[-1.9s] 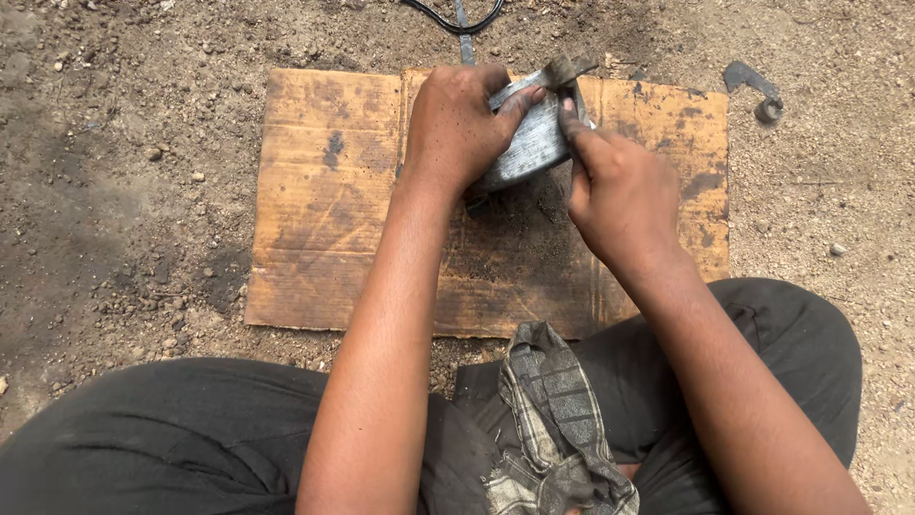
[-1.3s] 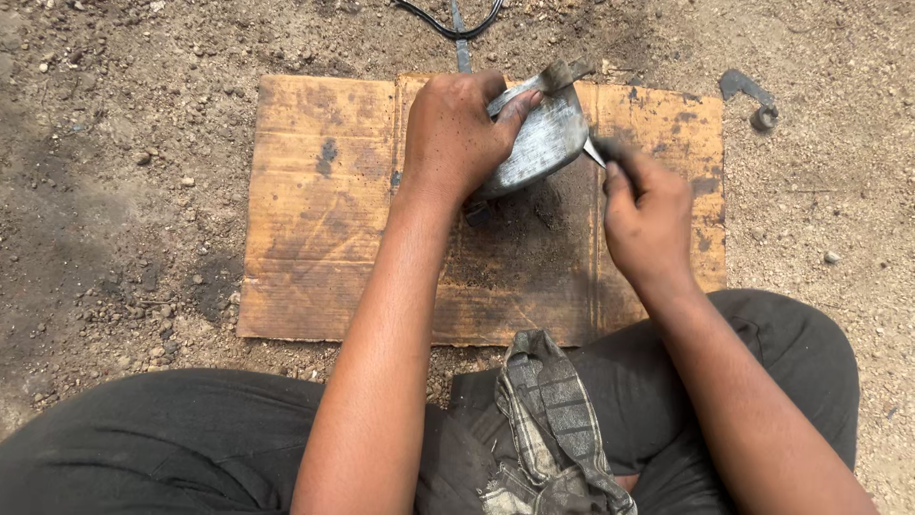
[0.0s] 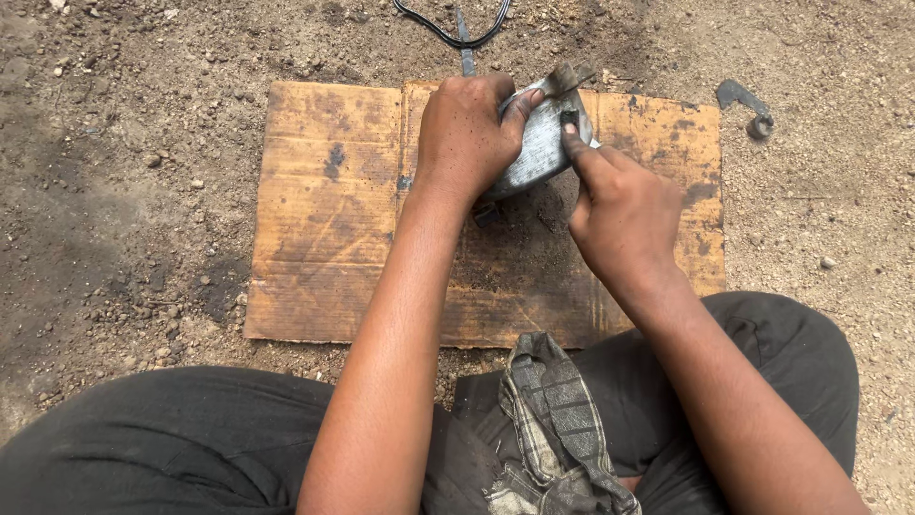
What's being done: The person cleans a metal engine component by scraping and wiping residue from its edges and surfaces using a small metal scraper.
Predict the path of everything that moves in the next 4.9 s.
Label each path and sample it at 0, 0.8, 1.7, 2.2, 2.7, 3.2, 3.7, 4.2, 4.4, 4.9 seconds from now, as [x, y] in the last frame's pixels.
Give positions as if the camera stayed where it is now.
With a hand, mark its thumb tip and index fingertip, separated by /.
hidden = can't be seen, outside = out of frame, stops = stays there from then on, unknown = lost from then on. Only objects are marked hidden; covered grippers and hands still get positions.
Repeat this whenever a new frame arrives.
grey metal engine cover: [540, 143] [544, 146] [558, 156] [572, 152] [565, 142] [562, 141] [563, 141] [556, 141] [560, 137] [552, 144]
small dark metal scraper: [569, 122] [549, 125] [591, 115] [600, 118] [586, 119] hidden hidden hidden hidden [558, 123]
left hand: [535, 97]/[510, 102] [513, 94]/[509, 126] [559, 114]/[521, 130] [567, 127]/[533, 133] [563, 110]/[531, 122] [533, 108]/[525, 128] [539, 116]/[529, 131] [528, 112]/[519, 125] [525, 112]/[518, 123] [518, 114]/[517, 135]
right hand: [595, 179]/[571, 142] [580, 175]/[558, 131] [603, 128]/[588, 114] [596, 121]/[581, 120] [585, 149]/[584, 125] [589, 152]/[582, 128] [581, 153]/[571, 116] [577, 138]/[570, 107] [567, 162]/[550, 137] [572, 145]/[557, 121]

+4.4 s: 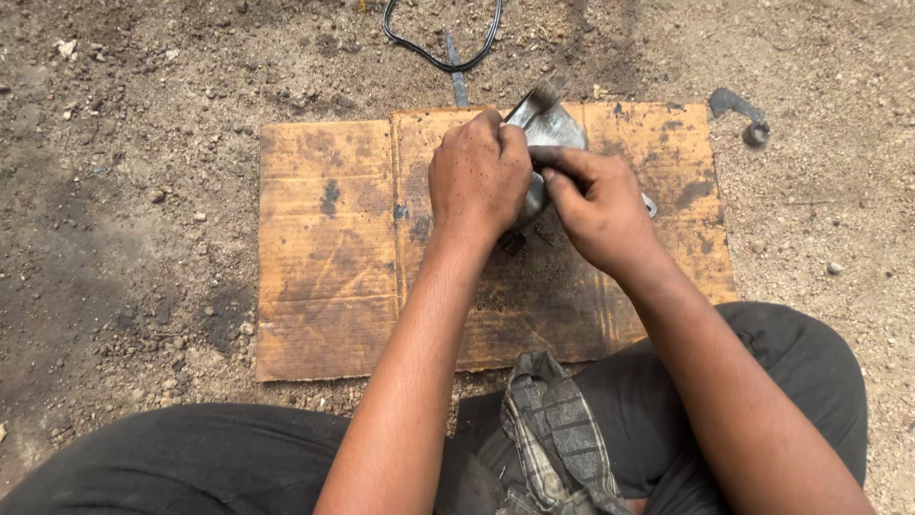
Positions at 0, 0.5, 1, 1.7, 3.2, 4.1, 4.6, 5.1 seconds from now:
grey metal engine cover: [543, 146] [536, 154] [530, 156] [539, 147] [547, 109] [549, 117] [544, 101] [530, 97]
small dark metal scraper: hidden [540, 132] [537, 145] [509, 173] [548, 144] [544, 140] [541, 137] [538, 150]
left hand: [506, 123]/[501, 134] [499, 126]/[501, 146] [484, 120]/[497, 137] [493, 93]/[505, 145] [520, 97]/[523, 130] [517, 101]/[513, 106] [512, 89]/[508, 92] [508, 78]/[519, 84]
right hand: [550, 171]/[532, 147] [555, 154]/[539, 130] [557, 165]/[530, 144] [533, 226]/[506, 186] [551, 154]/[554, 152] [532, 189]/[536, 183] [539, 139]/[544, 131] [536, 124]/[534, 107]

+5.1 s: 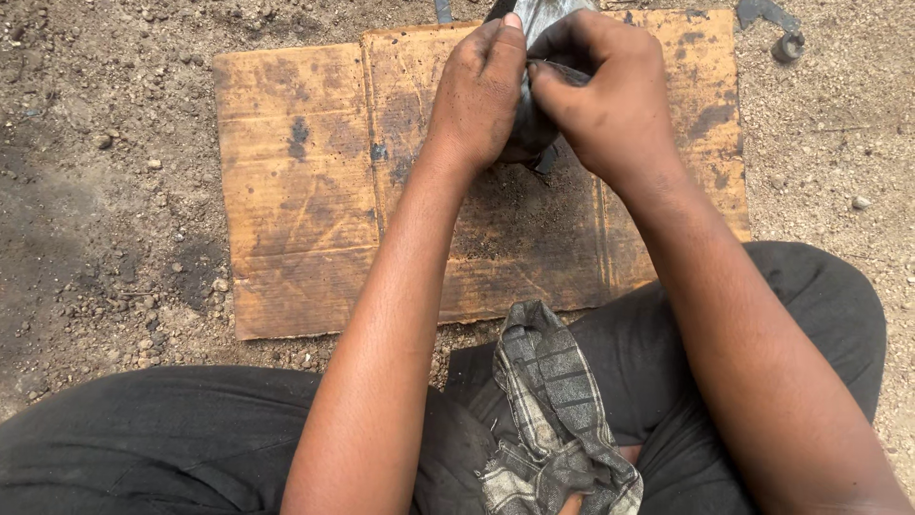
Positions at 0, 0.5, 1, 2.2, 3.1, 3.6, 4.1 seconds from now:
grey metal engine cover: [538, 43] [548, 55] [544, 48] [542, 52] [545, 60] [543, 82] [551, 82]
small dark metal scraper: [544, 104] [539, 118] [534, 99] hidden [539, 117] [551, 182] [596, 278]
long flat steel blade with a hole: [642, 139] [642, 139] [642, 139] [642, 139] [642, 139] [642, 139] [600, 109]
left hand: [513, 18]/[525, 27] [510, 43]/[510, 48] [502, 36]/[517, 66] [502, 37]/[524, 73] [498, 37]/[511, 92] [493, 40]/[506, 88] [503, 41]/[513, 98]
right hand: [545, 74]/[542, 54] [532, 121]/[529, 94] [533, 98]/[531, 85] [539, 99]/[535, 92] [556, 121]/[541, 114] [569, 195]/[557, 168] [594, 123]/[614, 101]

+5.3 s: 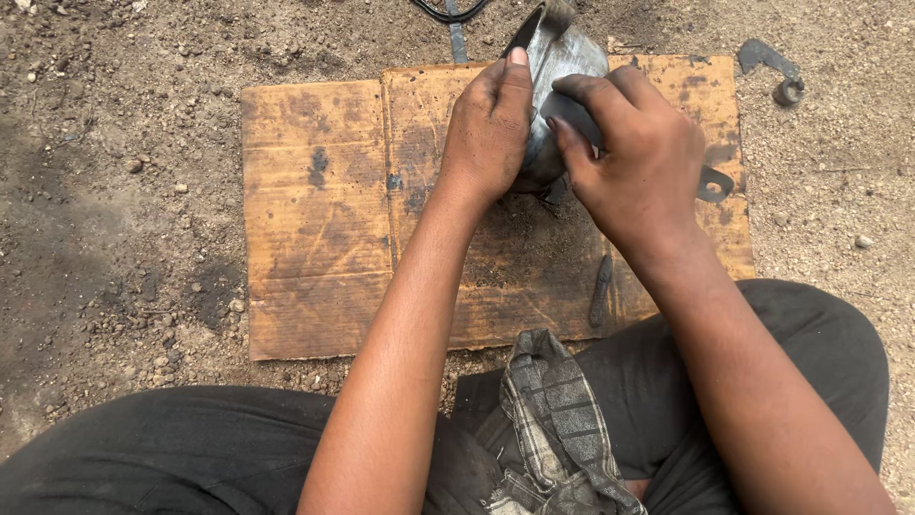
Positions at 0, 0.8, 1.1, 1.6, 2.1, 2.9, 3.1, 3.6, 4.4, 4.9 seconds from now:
grey metal engine cover: [558, 80] [561, 68] [555, 69] [553, 69] [556, 78] [555, 79] [556, 79] [557, 80] [544, 61] [498, 119]
small dark metal scraper: [600, 290] [600, 290] [600, 290] [600, 290] [600, 290] [600, 290] [600, 290] [600, 290] [600, 290] [597, 233]
long flat steel blade with a hole: [706, 182] [693, 161] [687, 156] [682, 150] [674, 172] [669, 173] [666, 179] [659, 181] [641, 155] [676, 210]
left hand: [521, 53]/[523, 70] [516, 60]/[531, 90] [516, 68]/[531, 104] [519, 70]/[533, 95] [518, 77]/[529, 104] [515, 79]/[529, 113] [517, 74]/[528, 110] [507, 65]/[523, 103] [502, 83]/[492, 78] [461, 123]/[451, 105]
right hand: [557, 119]/[565, 88] [557, 127]/[564, 106] [552, 120]/[560, 102] [547, 120]/[555, 99] [547, 121]/[564, 116] [550, 121]/[563, 120] [554, 123]/[569, 123] [545, 138]/[557, 139] [619, 179]/[639, 153] [589, 209]/[603, 197]

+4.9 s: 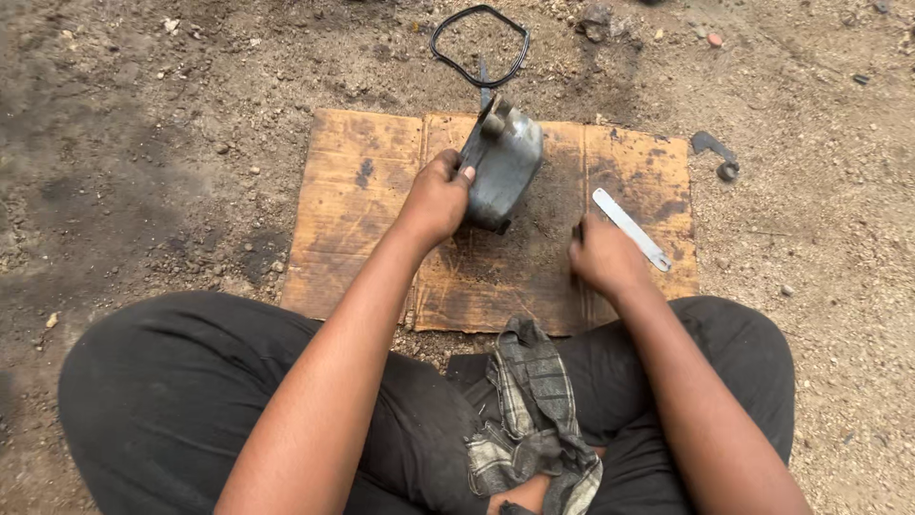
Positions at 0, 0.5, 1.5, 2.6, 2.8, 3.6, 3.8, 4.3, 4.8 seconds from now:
grey metal engine cover: [500, 164] [505, 153] [507, 186] [514, 182] [512, 182] [510, 183] [511, 186] [513, 183] [516, 181]
small dark metal scraper: [578, 237] [549, 140] [535, 116] [536, 113] [538, 112] [545, 138] [551, 143] [552, 139] [552, 130]
left hand: [471, 166]/[463, 153] [468, 138]/[469, 127] [505, 159]/[482, 156] [504, 164]/[489, 161] [499, 164]/[486, 156] [504, 150]/[495, 123] [513, 160]/[490, 153] stops
right hand: [577, 241]/[588, 233] [547, 175]/[548, 153] [544, 167]/[542, 151] [541, 181]/[538, 163] [548, 161]/[545, 149] [555, 189]/[554, 171] [556, 188]/[559, 176] [557, 181]/[557, 172] [556, 171]/[555, 168]

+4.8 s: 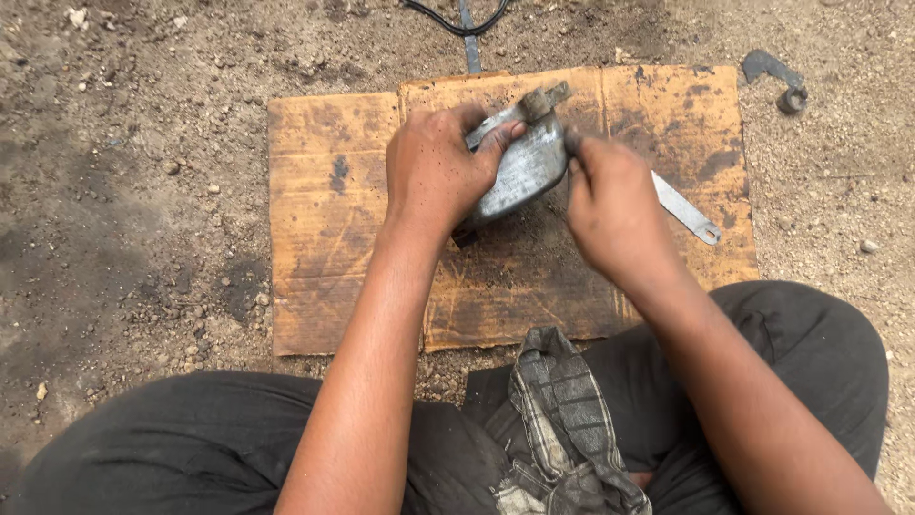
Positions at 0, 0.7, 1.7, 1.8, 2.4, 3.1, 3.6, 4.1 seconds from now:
small dark metal scraper: [572, 145] [572, 143] [574, 127] [573, 143] [570, 128] [556, 159] [559, 136] [564, 159]
left hand: [521, 129]/[487, 130] [527, 119]/[491, 124] [521, 115]/[486, 124] [518, 118]/[480, 133] [514, 112]/[479, 127] [510, 125]/[480, 139] stops
right hand: [573, 150]/[571, 144] [572, 166]/[570, 154] [574, 146]/[569, 118] [578, 156]/[571, 142] [564, 143]/[557, 119] [560, 184]/[561, 174] [571, 175]/[562, 138] [566, 179]/[564, 167]

